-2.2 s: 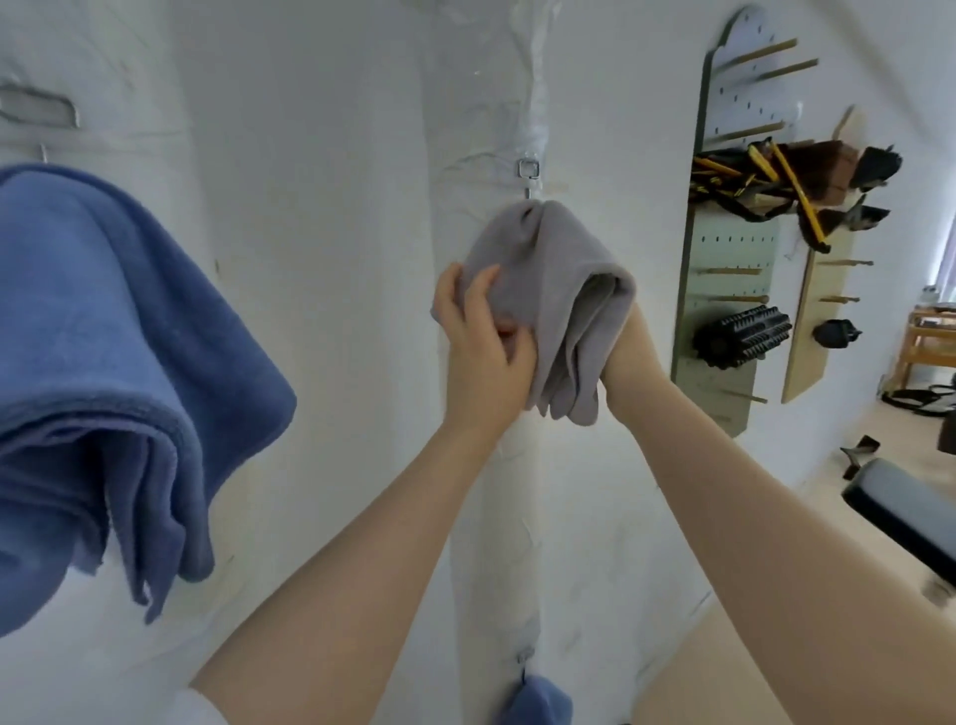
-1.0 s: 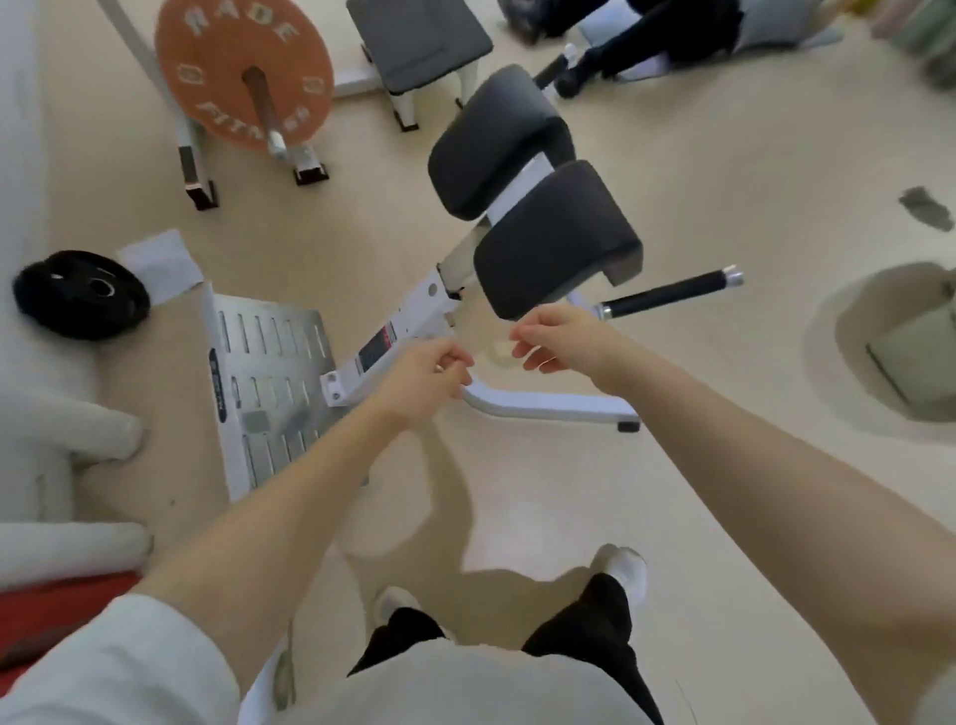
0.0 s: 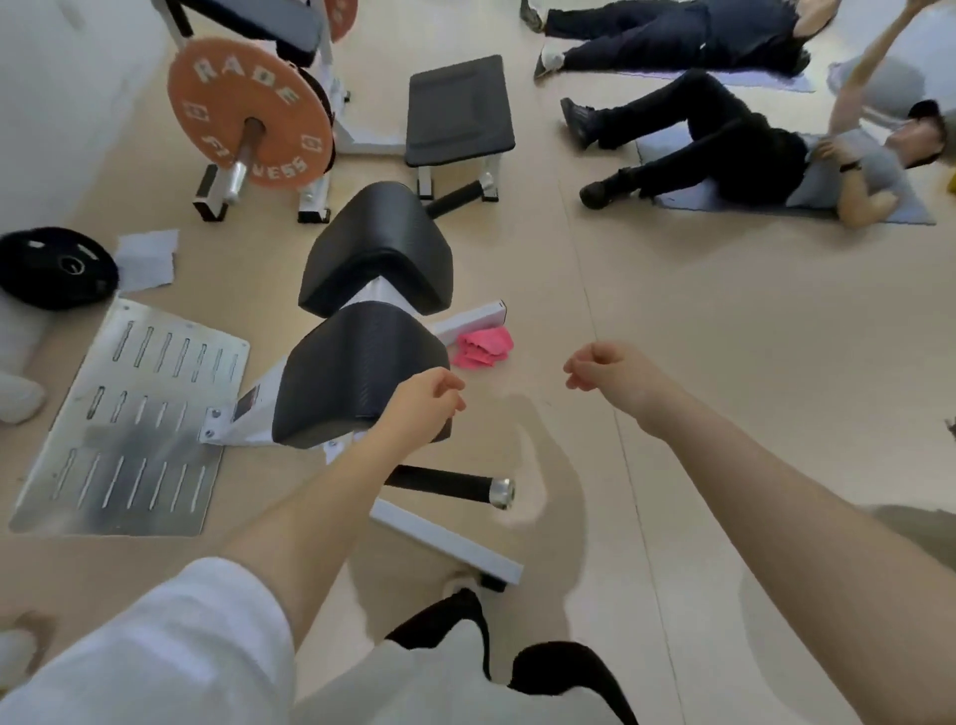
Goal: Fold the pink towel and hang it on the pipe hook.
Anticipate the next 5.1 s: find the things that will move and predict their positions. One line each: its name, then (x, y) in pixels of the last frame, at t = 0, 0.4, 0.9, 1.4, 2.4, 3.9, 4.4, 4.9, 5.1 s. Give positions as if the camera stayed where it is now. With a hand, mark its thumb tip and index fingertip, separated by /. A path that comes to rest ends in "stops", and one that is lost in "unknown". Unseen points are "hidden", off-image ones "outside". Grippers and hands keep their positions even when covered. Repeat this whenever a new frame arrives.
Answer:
pink towel: (482, 347) (482, 347) (482, 347) (483, 346) (592, 200) (500, 264) (476, 210) (418, 157) (389, 148)
left hand: (451, 389)/(466, 385) (485, 314)/(489, 311) (511, 303)/(509, 304) (468, 347)/(471, 344) (576, 166)/(563, 164) (453, 305)/(465, 326) (459, 114)/(445, 95) (363, 96)/(372, 96) (307, 63)/(333, 44)
right hand: (572, 367)/(566, 374) (523, 295)/(521, 305) (548, 301)/(541, 302) (499, 349)/(497, 343) (571, 145)/(558, 152) (491, 127)/(482, 121) (430, 175)/(424, 181) (348, 84)/(338, 60) (352, 87)/(323, 77)

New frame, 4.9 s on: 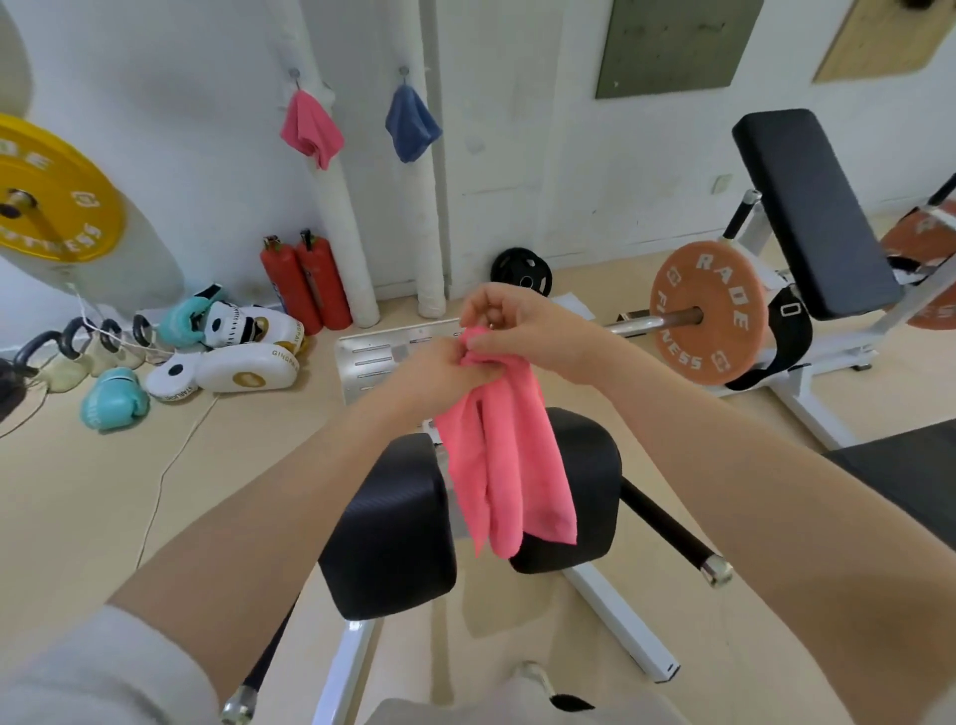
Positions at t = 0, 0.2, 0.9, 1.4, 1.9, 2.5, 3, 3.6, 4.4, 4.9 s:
pink towel: (505, 445) (507, 412) (540, 396) (514, 353) (451, 417) (453, 426) (492, 404) (497, 392) (482, 370) (506, 396)
left hand: (503, 364)/(500, 371) (476, 310)/(498, 316) (502, 310)/(519, 326) (440, 330)/(440, 329) (389, 313)/(382, 286) (415, 317)/(417, 314) (448, 304)/(464, 301) (468, 294)/(484, 288) (410, 298)/(425, 303) (524, 332)/(478, 326)
right hand: (468, 346)/(460, 327) (501, 351)/(486, 326) (531, 321)/(525, 318) (542, 293)/(533, 280) (428, 328)/(406, 302) (413, 334)/(418, 345) (450, 304)/(457, 303) (461, 278)/(484, 292) (510, 324)/(551, 321) (506, 289)/(495, 302)

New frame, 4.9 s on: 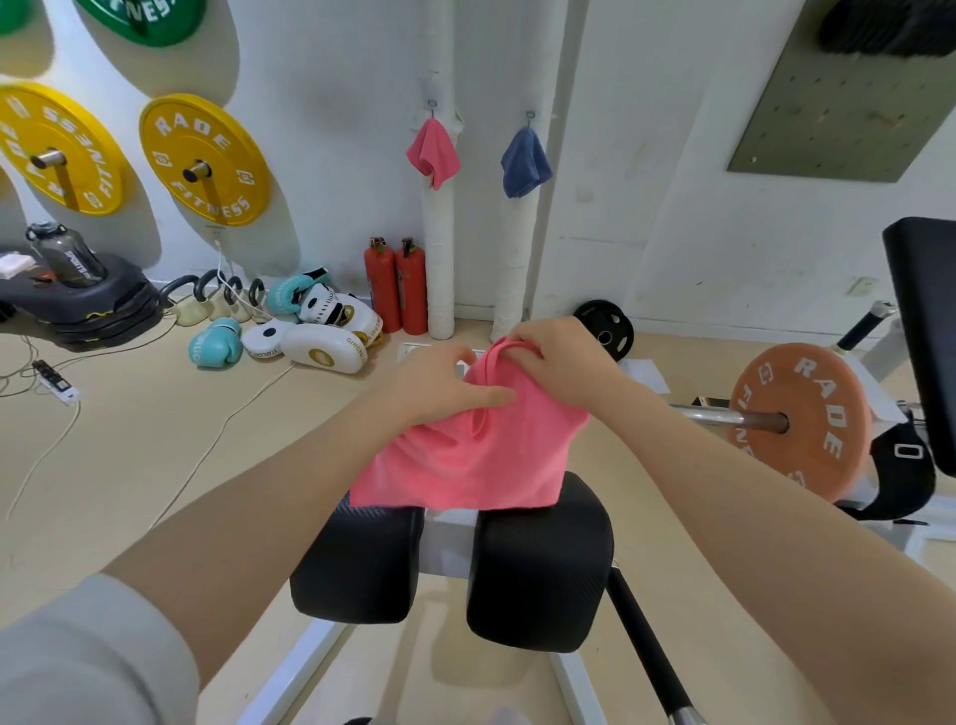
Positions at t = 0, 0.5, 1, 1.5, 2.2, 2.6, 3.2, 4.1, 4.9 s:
pink towel: (481, 445) (447, 414) (435, 455) (383, 424) (320, 561) (298, 511) (250, 511) (262, 489) (276, 491)
left hand: (512, 387)/(478, 368) (413, 338)/(410, 353) (286, 327)/(336, 357) (316, 347)/(335, 343) (315, 441)/(316, 438) (315, 443)/(323, 441) (297, 415)/(311, 408) (264, 411)/(263, 407) (278, 415)/(278, 419)
right hand: (509, 340)/(500, 349) (495, 355)/(523, 380) (512, 311)/(509, 326) (511, 375)/(504, 353) (378, 433)/(343, 449) (357, 429)/(316, 462) (355, 480)/(347, 510) (364, 426)/(363, 418) (325, 497)/(370, 464)

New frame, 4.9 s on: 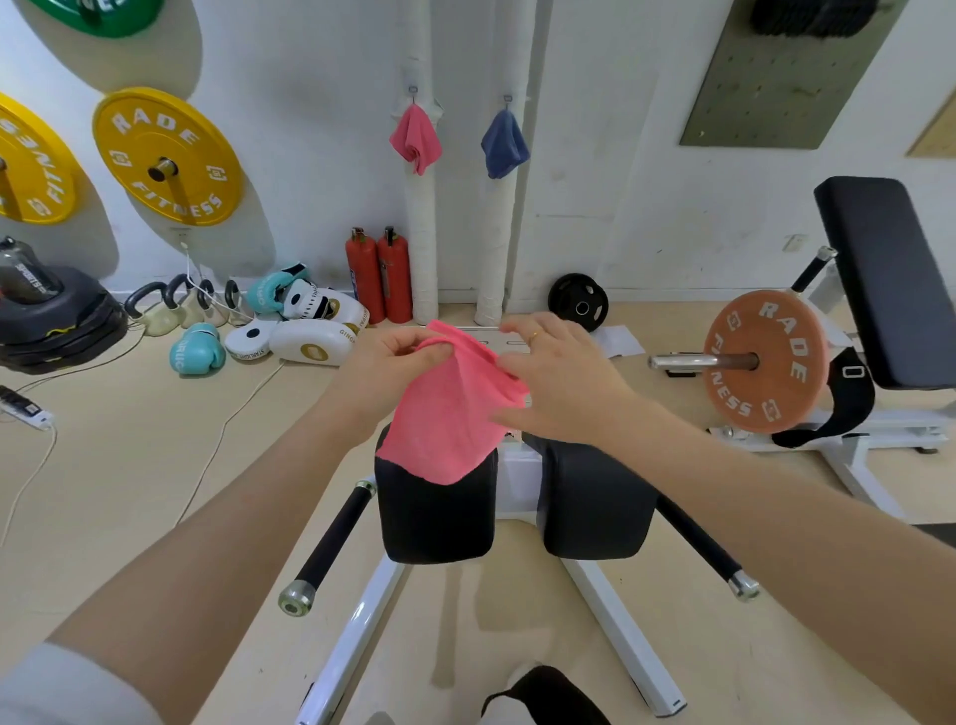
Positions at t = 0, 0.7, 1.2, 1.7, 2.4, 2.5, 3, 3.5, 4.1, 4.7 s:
pink towel: (451, 407) (460, 436) (469, 453) (444, 440) (475, 448) (487, 446) (504, 453) (587, 567) (632, 629) (735, 601)
left hand: (450, 342)/(460, 341) (443, 378)/(451, 376) (439, 363)/(449, 356) (429, 374)/(434, 373) (448, 385)/(452, 395) (441, 376)/(452, 385) (472, 358)/(493, 363) (538, 419)/(568, 424) (535, 469)/(565, 471) (590, 454)/(641, 469)
right hand: (493, 406)/(511, 384) (506, 421)/(525, 412) (504, 407)/(511, 397) (532, 409)/(529, 418) (541, 395)/(550, 390) (550, 382)/(563, 358) (616, 417)/(601, 413) (654, 451)/(647, 439) (708, 537)/(726, 547) (811, 499)/(875, 514)

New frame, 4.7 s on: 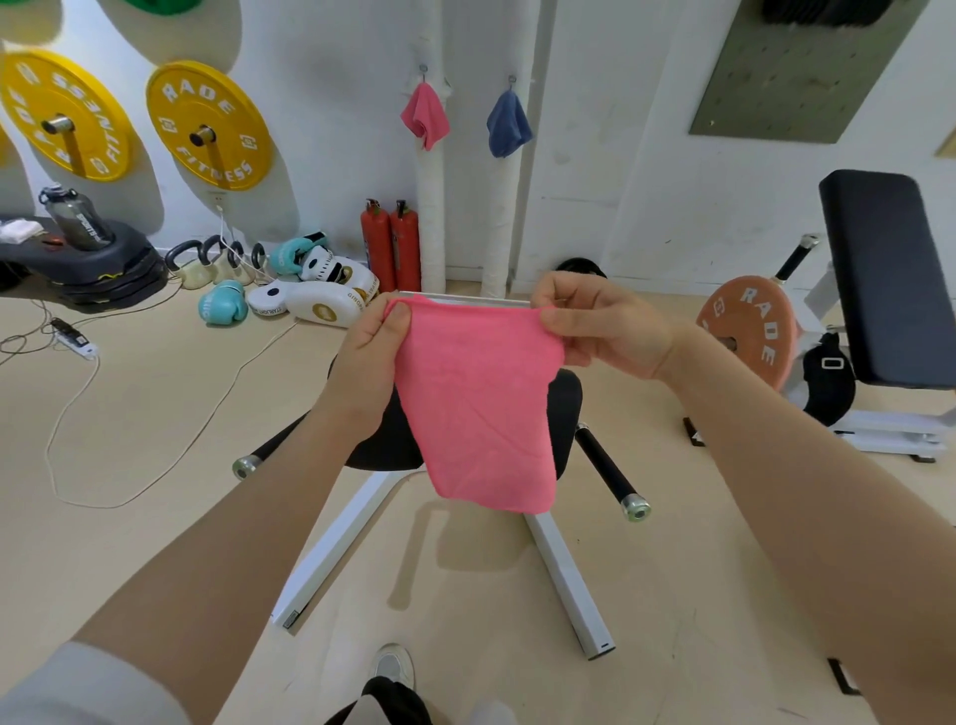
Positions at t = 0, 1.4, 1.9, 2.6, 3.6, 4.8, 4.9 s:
pink towel: (481, 401) (90, 334) outside (100, 240) (144, 83) (383, 35) (395, 20)
left hand: (405, 301)/(432, 309) (41, 238)/(67, 233) outside (64, 219)/(84, 197) (115, 27)/(129, 42) outside outside
right hand: (529, 323)/(554, 324) (115, 233)/(145, 253) outside (136, 225)/(139, 217) (178, 60)/(169, 50) outside outside

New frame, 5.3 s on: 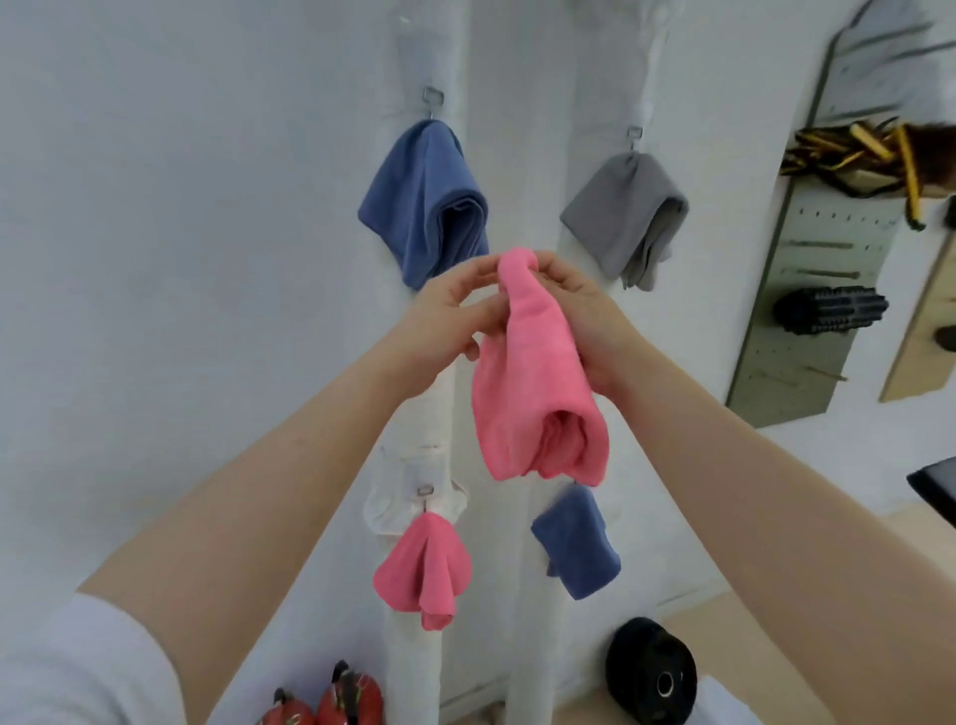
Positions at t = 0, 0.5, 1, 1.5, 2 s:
pink towel: (535, 381) (491, 130) (459, 25) outside outside
left hand: (517, 296)/(530, 264) (454, 14)/(468, 17) outside outside outside
right hand: (512, 267)/(502, 269) (480, 19)/(465, 18) outside outside outside

